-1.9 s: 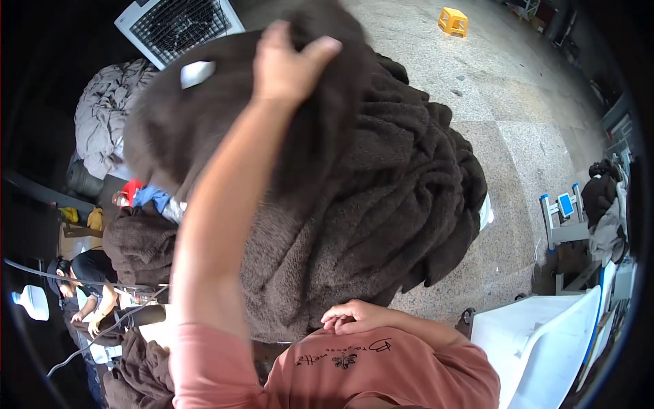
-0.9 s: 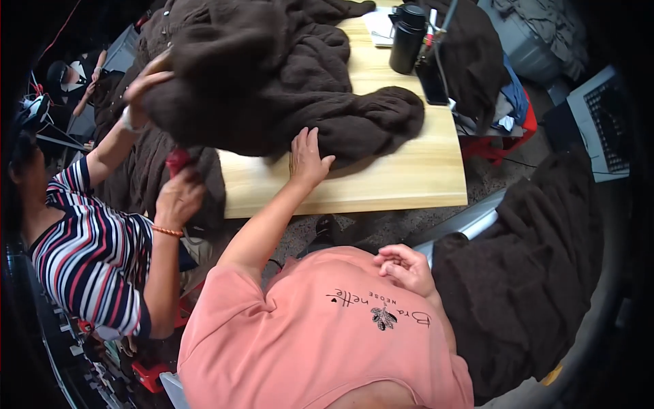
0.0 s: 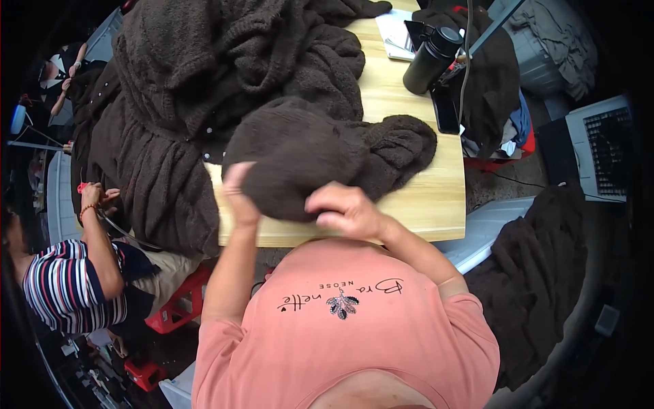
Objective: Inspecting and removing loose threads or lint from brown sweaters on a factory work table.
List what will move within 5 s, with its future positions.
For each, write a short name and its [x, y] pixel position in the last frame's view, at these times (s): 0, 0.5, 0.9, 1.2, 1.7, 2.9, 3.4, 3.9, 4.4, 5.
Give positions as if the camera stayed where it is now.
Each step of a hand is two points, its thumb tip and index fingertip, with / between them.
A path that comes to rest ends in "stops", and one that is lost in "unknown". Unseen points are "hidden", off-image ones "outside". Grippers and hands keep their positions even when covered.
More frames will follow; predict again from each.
dark brown fuzzy sweater: [317, 158] [322, 174] [317, 182] [322, 181] [328, 179] [374, 159] [366, 187] [342, 184] [344, 182] [337, 185]
left hand: [250, 173]/[255, 164] [200, 210]/[214, 210] [281, 197]/[268, 170] [258, 196]/[263, 182] [252, 133]/[245, 137] [151, 38]/[161, 36] [291, 183]/[293, 177] [328, 220]/[326, 216] [324, 201]/[327, 202] [319, 193]/[317, 192]
right hand: [321, 222]/[316, 212] [417, 198]/[416, 185] [391, 191]/[388, 166] [412, 189]/[413, 177] [404, 174]/[398, 179] [479, 171]/[476, 163] [407, 214]/[418, 204] [334, 219]/[339, 217] [349, 200]/[351, 188] [405, 179]/[407, 172]

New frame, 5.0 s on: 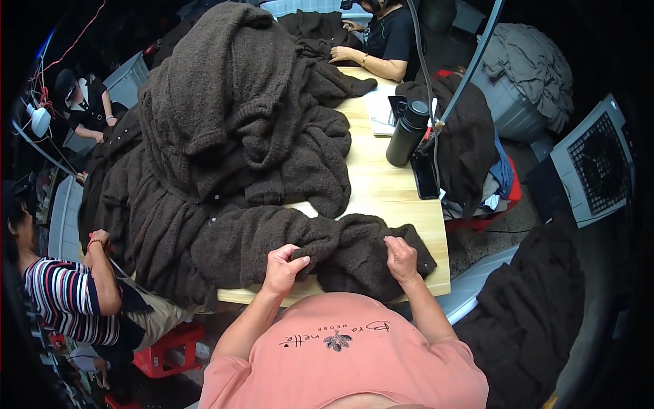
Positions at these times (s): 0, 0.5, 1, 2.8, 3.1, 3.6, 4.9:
dark brown fuzzy sweater: [317, 248] [291, 245] [282, 243] [293, 248] [296, 248] [291, 250] [315, 254]
left hand: [307, 258]/[306, 257] [314, 258]/[313, 257] [309, 252]/[309, 255] [301, 272]/[306, 264] [312, 263]/[313, 257] [174, 213]/[179, 217] [334, 269]/[334, 267]
right hand: [386, 245]/[388, 238] [380, 247]/[385, 238] [400, 231]/[398, 223] [326, 272]/[321, 270] [351, 250]/[343, 241] [445, 246]/[440, 233] [339, 266]/[338, 263]

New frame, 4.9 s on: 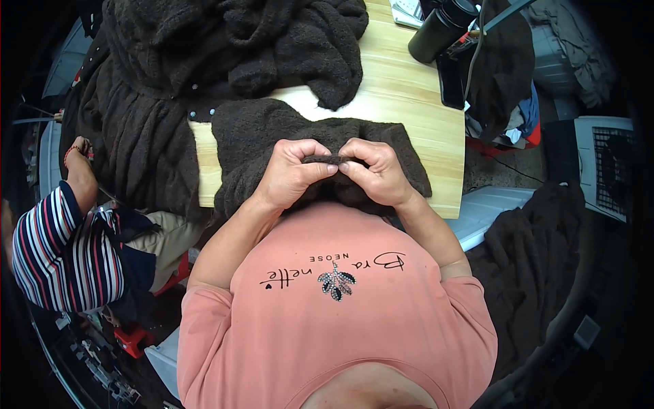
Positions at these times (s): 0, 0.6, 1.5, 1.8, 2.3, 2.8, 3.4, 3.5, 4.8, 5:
dark brown fuzzy sweater: [312, 148] [321, 153] [320, 153] [317, 150] [324, 151] [330, 146] [323, 145] [325, 143] [334, 156] [335, 192]
left hand: [336, 170]/[337, 167] [287, 135]/[295, 127] [329, 158]/[333, 160] [325, 156]/[326, 146] [323, 164]/[329, 157] [315, 157]/[321, 153] [323, 154]/[329, 151] [324, 156]/[330, 152] [323, 174]/[327, 173] [316, 178]/[330, 174]
right hand: [342, 167]/[342, 163] [378, 167]/[374, 160] [348, 168]/[346, 163] [350, 159]/[340, 152] [342, 166]/[335, 162] [339, 163]/[336, 157] [352, 154]/[345, 147] [353, 153]/[343, 145] [346, 180]/[341, 177] [352, 181]/[350, 179]

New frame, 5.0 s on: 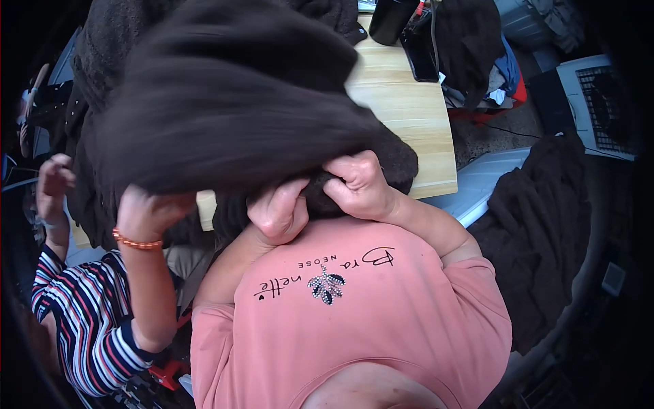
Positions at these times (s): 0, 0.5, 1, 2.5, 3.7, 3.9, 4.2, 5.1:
dark brown fuzzy sweater: [317, 192] [323, 162] [313, 174] [309, 176] [305, 185] [305, 185] [307, 183] [304, 180]
left hand: [296, 182]/[305, 176] [298, 162]/[299, 157] [292, 165]/[292, 162] [314, 180]/[315, 174] [311, 163]/[315, 164] [309, 164]/[315, 164] [306, 165]/[304, 156] [300, 165]/[302, 158]
right hand: [332, 178]/[329, 176] [352, 153]/[345, 144] [343, 164]/[332, 144] [322, 168]/[319, 164] [329, 178]/[325, 174] [327, 171]/[324, 167] [329, 165]/[317, 160] [321, 168]/[318, 165]

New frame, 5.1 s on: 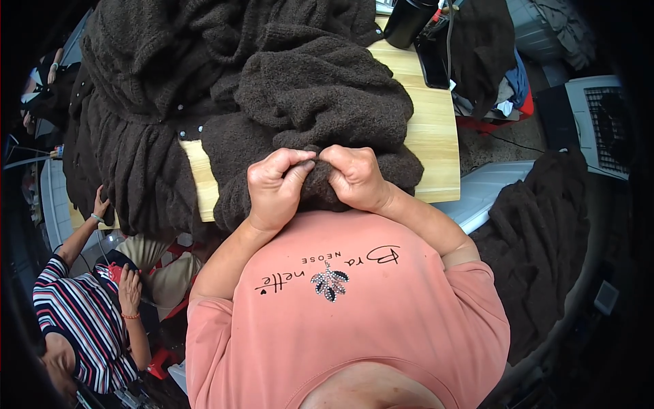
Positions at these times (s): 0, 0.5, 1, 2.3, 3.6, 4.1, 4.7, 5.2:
dark brown fuzzy sweater: [312, 179] [313, 178] [314, 179] [313, 180] [316, 177] [315, 166] [310, 185] [308, 175]
left hand: [309, 164]/[311, 156] [315, 169]/[316, 169] [316, 170]/[316, 169] [317, 176]/[316, 176] [302, 153]/[306, 147] [303, 148]/[308, 141] [318, 166]/[319, 174] [306, 161]/[307, 153]
right hand: [329, 168]/[326, 165] [338, 178]/[327, 160] [323, 158]/[322, 163] [321, 164]/[323, 164] [349, 181]/[341, 166] [360, 177]/[350, 167] [333, 179]/[327, 173] [328, 161]/[321, 155]

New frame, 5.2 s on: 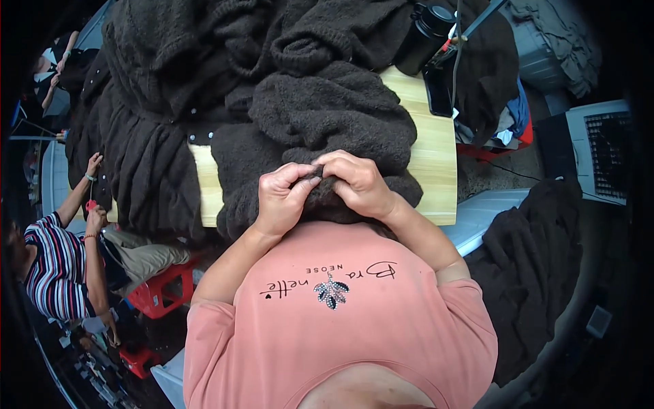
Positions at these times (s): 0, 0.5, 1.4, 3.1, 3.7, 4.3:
dark brown fuzzy sweater: [315, 192] [313, 198] [324, 202] [310, 202] stops
left hand: [313, 179]/[315, 171] [309, 180]/[314, 175] [312, 197]/[316, 192] [305, 195]/[305, 192] [312, 197]/[313, 191] [310, 201]/[309, 195]
right hand: [334, 180]/[329, 174] [327, 186]/[320, 178] [334, 199]/[323, 192] [318, 189]/[317, 187] [321, 185]/[321, 184] [316, 192]/[320, 189]

